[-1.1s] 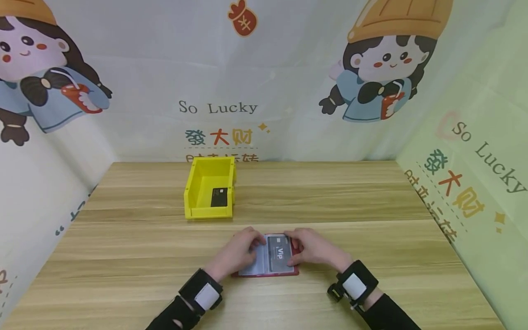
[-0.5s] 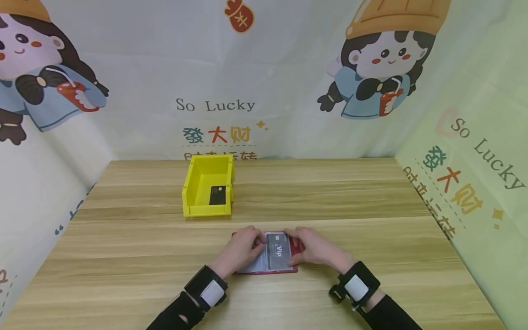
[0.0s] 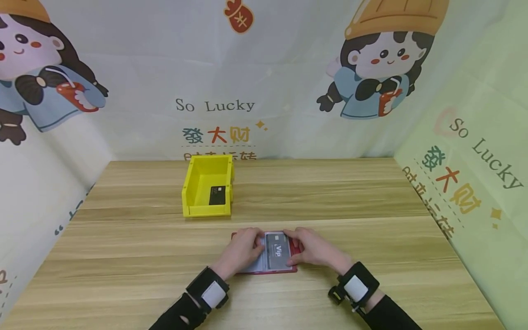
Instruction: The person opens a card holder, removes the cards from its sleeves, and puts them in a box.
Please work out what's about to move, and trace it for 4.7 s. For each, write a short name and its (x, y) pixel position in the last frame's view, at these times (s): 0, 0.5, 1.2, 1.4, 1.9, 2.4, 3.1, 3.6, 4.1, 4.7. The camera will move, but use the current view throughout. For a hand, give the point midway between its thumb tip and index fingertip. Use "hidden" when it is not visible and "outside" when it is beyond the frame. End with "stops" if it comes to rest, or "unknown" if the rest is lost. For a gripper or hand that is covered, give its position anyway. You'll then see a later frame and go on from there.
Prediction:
dark gray VIP card: (278, 252) (278, 252) (278, 252) (279, 251) (279, 251) (278, 251) (273, 251) (271, 251) (266, 251) (258, 244)
left hand: (259, 235) (260, 233) (260, 235) (260, 235) (261, 237) (259, 240) (253, 240) (256, 243) (253, 242) (246, 236)

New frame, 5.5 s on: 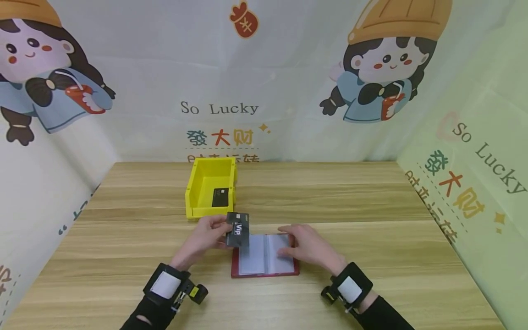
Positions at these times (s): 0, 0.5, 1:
dark gray VIP card: (238, 230) (224, 216) (213, 197)
left hand: (229, 219) (216, 208) (204, 192)
right hand: (271, 236) (260, 229) (248, 226)

